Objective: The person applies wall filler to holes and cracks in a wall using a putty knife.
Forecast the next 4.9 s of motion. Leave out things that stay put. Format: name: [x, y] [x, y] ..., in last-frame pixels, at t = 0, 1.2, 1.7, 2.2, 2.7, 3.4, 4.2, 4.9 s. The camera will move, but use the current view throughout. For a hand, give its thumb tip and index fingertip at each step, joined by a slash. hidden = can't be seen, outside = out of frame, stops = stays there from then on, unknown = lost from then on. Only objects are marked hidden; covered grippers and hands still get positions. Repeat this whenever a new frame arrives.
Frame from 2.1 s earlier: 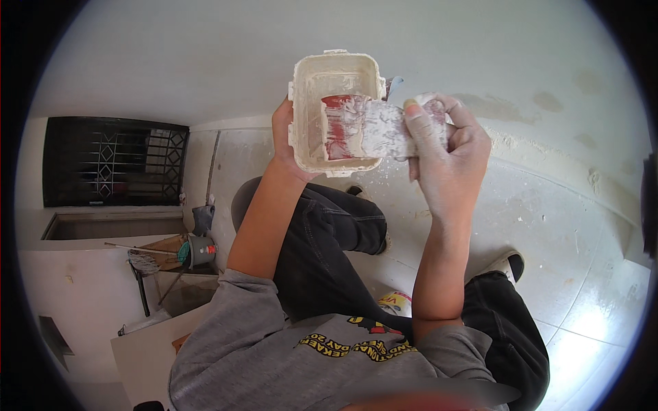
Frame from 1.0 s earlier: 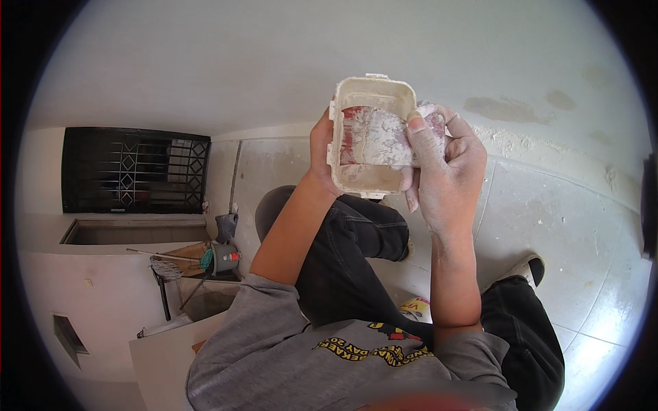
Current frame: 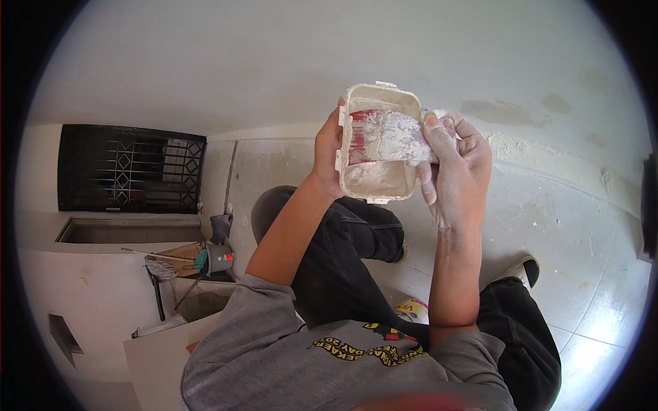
white plastic filler tub: [379, 142] [232, 112] [228, 119] [208, 132] [215, 135] [209, 153] [215, 169] [230, 167]
red filler-coated scraper: [396, 138] [575, 181] [521, 142] [488, 134] [477, 131] [480, 130] [476, 119] [492, 124]
metal-bladed putty knife: hidden [267, 70] [264, 72] [247, 85] [253, 91] [248, 106] [254, 128] [272, 129]
left hand: [335, 100]/[384, 102] [207, 110]/[234, 83] [197, 118]/[228, 86] [198, 132]/[229, 102] [201, 137]/[228, 108] [188, 155]/[225, 120] [190, 170]/[227, 139] [200, 157]/[240, 133]
right hand: [432, 117]/[423, 123] [576, 195]/[575, 187] [526, 148]/[521, 149] [494, 139]/[491, 140] [481, 132]/[479, 135] [485, 131]/[481, 134] [482, 116]/[472, 114] [497, 129]/[487, 128]

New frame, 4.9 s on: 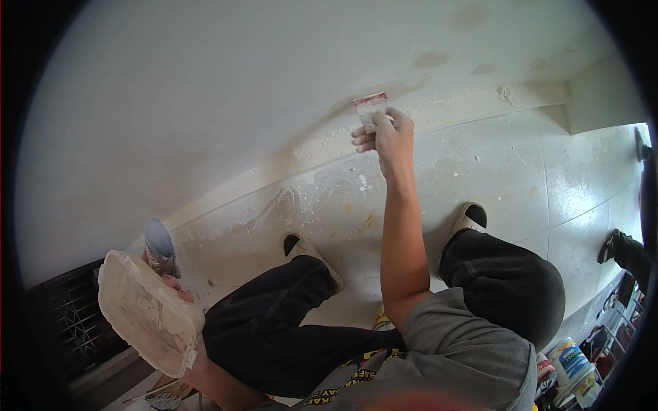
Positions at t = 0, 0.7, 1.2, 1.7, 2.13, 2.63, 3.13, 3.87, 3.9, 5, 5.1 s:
white plastic filler tub: [150, 313] [149, 301] [151, 297] [152, 296] [152, 291] [153, 290] [156, 289] [154, 294] [154, 295] [154, 287] [154, 287]
red filler-coated scraper: [372, 113] [366, 126] [359, 110] [371, 125] [364, 117] [353, 112] [356, 118] [359, 109] [354, 110] [354, 122] [350, 116]
metal-bladed putty knife: [160, 251] [162, 240] [163, 237] [165, 238] [168, 234] [170, 233] [172, 233] [171, 235] [171, 235] [171, 228] [171, 227]
left hand: [120, 324]/[136, 271] [126, 316]/[131, 259] [124, 317]/[132, 260] [127, 313]/[134, 257] [125, 305]/[140, 250] [125, 303]/[140, 251] [129, 301]/[143, 250] [127, 308]/[141, 254] [126, 310]/[141, 255] [126, 302]/[140, 246] unknown
right hand: [380, 115]/[369, 119] [373, 121]/[364, 124] [359, 107]/[350, 112] [376, 123]/[367, 124] [373, 126]/[362, 126] [359, 105]/[347, 110] [358, 114]/[348, 117] [354, 108]/[348, 115] [351, 107]/[344, 114] [355, 121]/[346, 123] [351, 118]/[342, 118]

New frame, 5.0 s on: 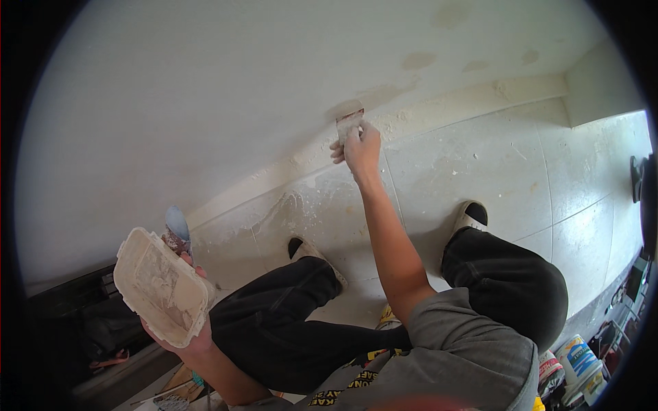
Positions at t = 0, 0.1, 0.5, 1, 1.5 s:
red filler-coated scraper: [350, 126] [345, 121] [356, 133] [356, 138] [357, 140]
right hand: [350, 125]/[341, 127] [346, 122]/[337, 122] [355, 134]/[346, 134] [359, 141]/[349, 142] [360, 141]/[350, 142]

